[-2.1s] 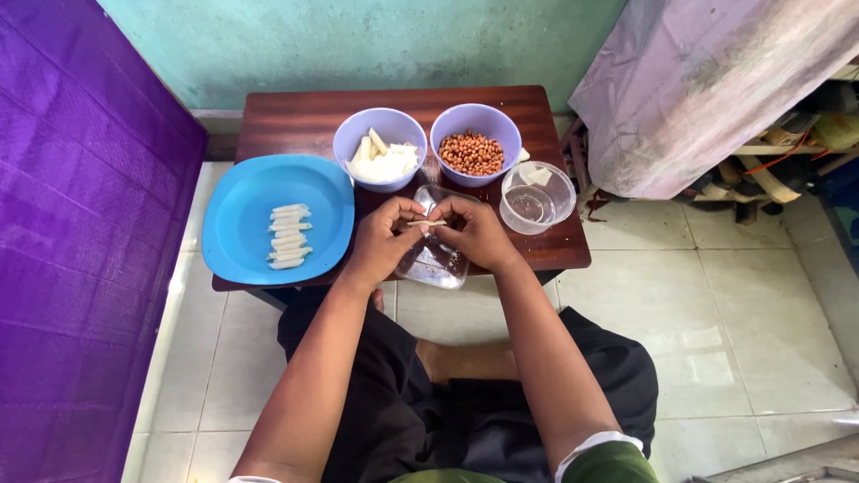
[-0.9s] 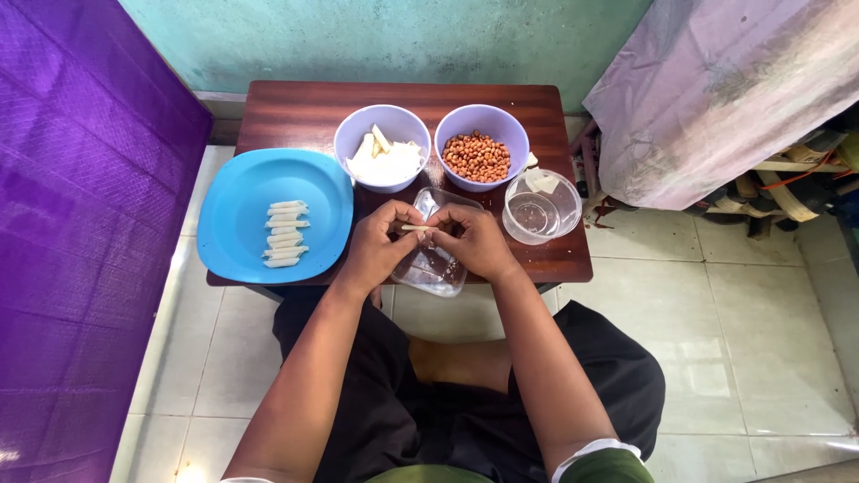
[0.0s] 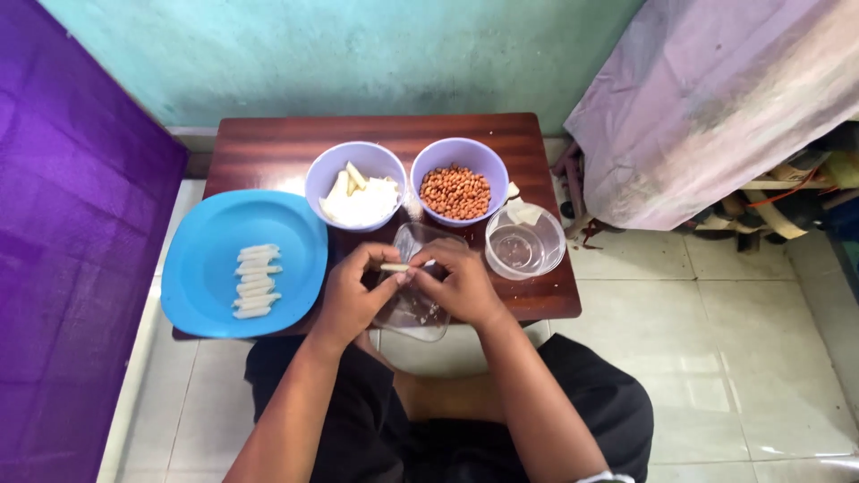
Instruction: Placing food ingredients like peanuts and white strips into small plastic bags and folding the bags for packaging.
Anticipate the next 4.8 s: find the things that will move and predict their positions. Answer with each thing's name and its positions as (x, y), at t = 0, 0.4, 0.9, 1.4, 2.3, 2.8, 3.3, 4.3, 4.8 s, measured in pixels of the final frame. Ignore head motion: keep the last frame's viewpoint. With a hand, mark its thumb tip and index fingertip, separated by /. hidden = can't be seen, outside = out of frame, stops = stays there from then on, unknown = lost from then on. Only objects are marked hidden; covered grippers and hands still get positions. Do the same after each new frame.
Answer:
small rolled white wrapper: (396, 267) (427, 254) (400, 280) (409, 312) (379, 296) (297, 285) (259, 226) stops
left hand: (404, 271)/(399, 251) (396, 287)/(394, 282) (406, 291)/(401, 275) (415, 331)/(410, 318) (360, 299)/(357, 299) (270, 289)/(267, 295) (225, 250)/(228, 231) (219, 245)/(240, 234) (223, 250)/(245, 231)
right hand: (412, 268)/(411, 264) (430, 257)/(434, 253) (405, 286)/(408, 282) (416, 328)/(419, 323) (367, 301)/(362, 297) (274, 296)/(277, 292) (251, 230)/(247, 228) (251, 225)/(250, 224) (241, 242)/(239, 236)

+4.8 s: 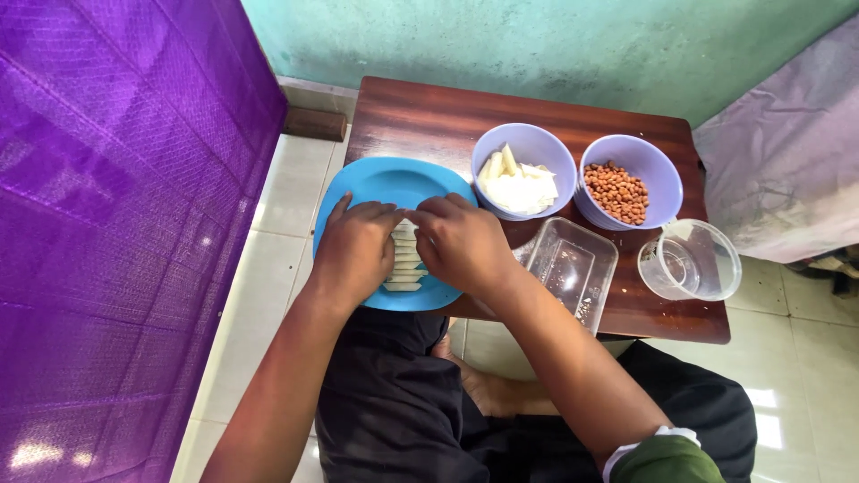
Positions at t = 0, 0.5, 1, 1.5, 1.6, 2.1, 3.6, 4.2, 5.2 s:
left hand: (385, 233)/(406, 216) (503, 296)/(502, 276) (567, 329)/(563, 303) (464, 307)/(459, 278) (439, 299)/(434, 266) (428, 285)/(420, 246) (593, 216)/(592, 175) (624, 222)/(616, 186) (620, 220)/(615, 193)
right hand: (420, 231)/(415, 224) (520, 297)/(510, 292) (583, 328)/(576, 320) (484, 313)/(471, 302) (460, 302)/(441, 288) (443, 278)/(424, 265) (615, 212)/(610, 186) (626, 204)/(615, 181) (626, 203)/(616, 191)

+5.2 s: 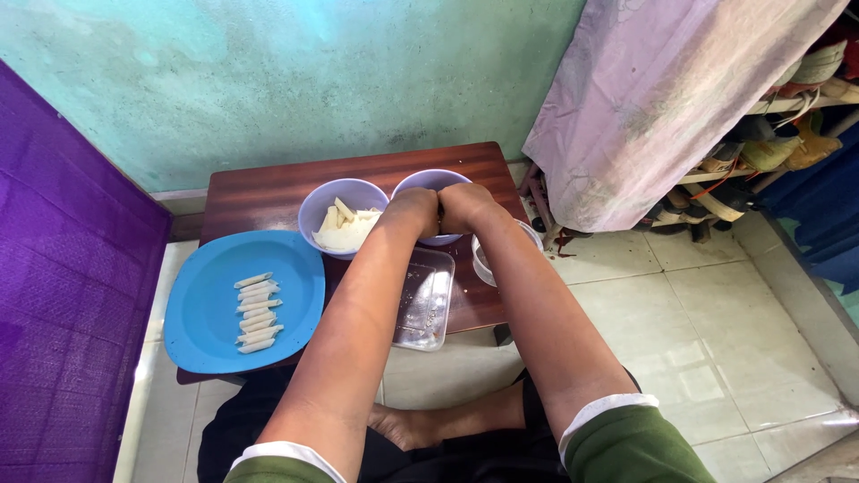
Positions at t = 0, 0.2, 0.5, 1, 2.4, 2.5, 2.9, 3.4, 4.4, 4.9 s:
left hand: (439, 241)/(436, 219) (439, 240)/(436, 221) (439, 238)/(435, 221) (435, 237)/(432, 223) (430, 234)/(430, 221) (429, 235)/(430, 226) (431, 231)/(431, 226) (426, 216)/(427, 210) (416, 225)/(418, 225) (418, 223)/(420, 224)
right hand: (446, 225)/(443, 217) (445, 226)/(447, 219) (445, 227)/(448, 222) (446, 225)/(446, 221) (450, 231)/(446, 224) (451, 230)/(448, 226) (446, 222)/(445, 220) (445, 224)/(438, 213) (433, 232)/(425, 220) (433, 234)/(426, 220)

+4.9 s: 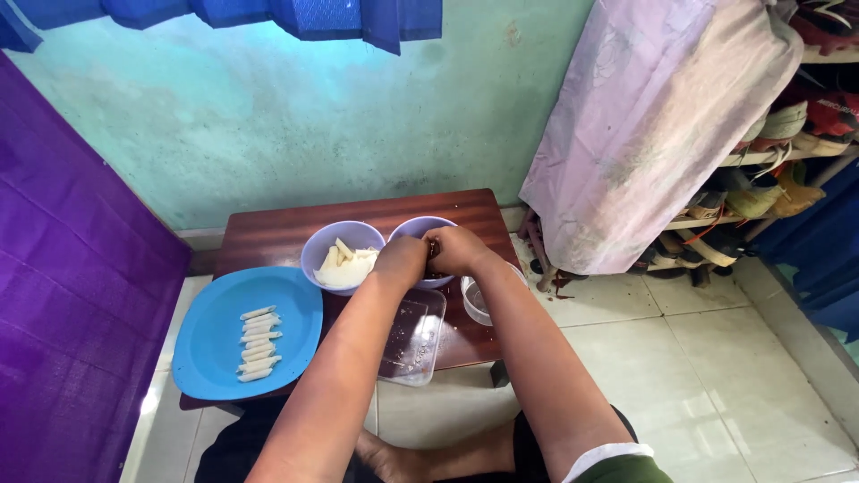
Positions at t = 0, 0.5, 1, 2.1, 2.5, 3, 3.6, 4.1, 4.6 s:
left hand: (416, 259)/(419, 260) (415, 259)/(422, 260) (415, 260)/(423, 257) (413, 265)/(420, 263) (414, 265)/(420, 264) (414, 268)/(420, 266) (414, 265)/(425, 262) (414, 254)/(420, 248) (332, 259)/(337, 251)
right hand: (429, 269)/(423, 256) (430, 265)/(421, 251) (430, 263)/(419, 242) (432, 268)/(413, 242) (433, 266)/(413, 244) (427, 269)/(415, 245) (430, 272)/(416, 246) (428, 249)/(418, 237) (392, 260)/(384, 250)

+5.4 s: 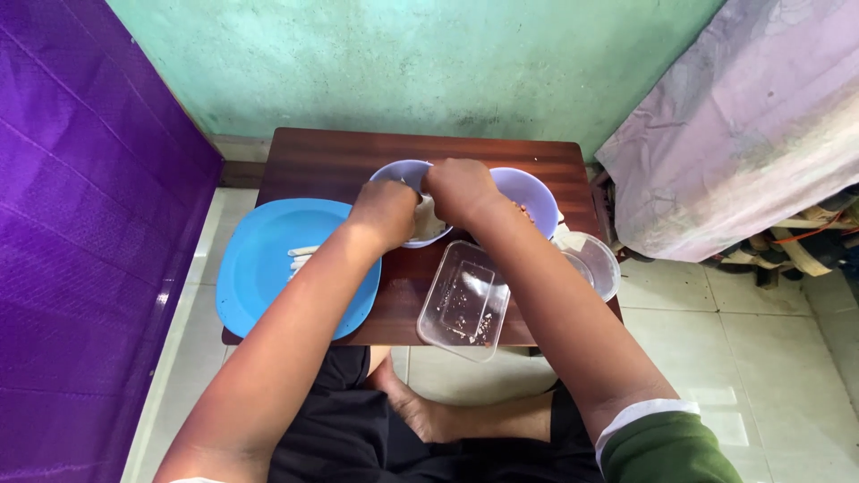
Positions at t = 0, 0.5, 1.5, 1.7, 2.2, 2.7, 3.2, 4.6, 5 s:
small folded white wrapper: (420, 199) (412, 196) (405, 195) (410, 191) (414, 202) (410, 201) (406, 193) (456, 237) (443, 222)
left hand: (410, 218)/(409, 214) (405, 211)/(401, 213) (409, 199)/(409, 188) (406, 194)/(411, 191) (395, 203)/(395, 203) (391, 214)/(395, 208) (397, 206)/(408, 181) (447, 247)/(451, 248) (438, 231)/(439, 234)
right hand: (443, 201)/(440, 197) (439, 201)/(437, 196) (423, 195)/(413, 183) (424, 198)/(416, 172) (434, 210)/(433, 203) (430, 199)/(417, 192) (446, 195)/(431, 174) (458, 238)/(456, 232) (446, 228)/(447, 213)

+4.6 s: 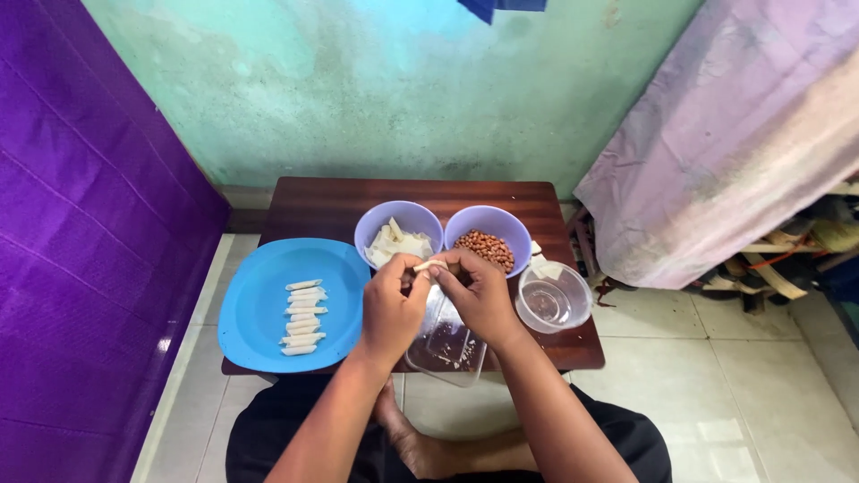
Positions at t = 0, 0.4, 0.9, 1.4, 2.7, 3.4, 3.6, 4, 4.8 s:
small folded white wrapper: (429, 264) (418, 252) (449, 313) (453, 322) stops
left hand: (423, 274)/(426, 275) (415, 261)/(416, 263) (445, 322)/(444, 318) stops
right hand: (431, 265)/(428, 260) (421, 258)/(421, 244) (453, 316)/(453, 309) stops

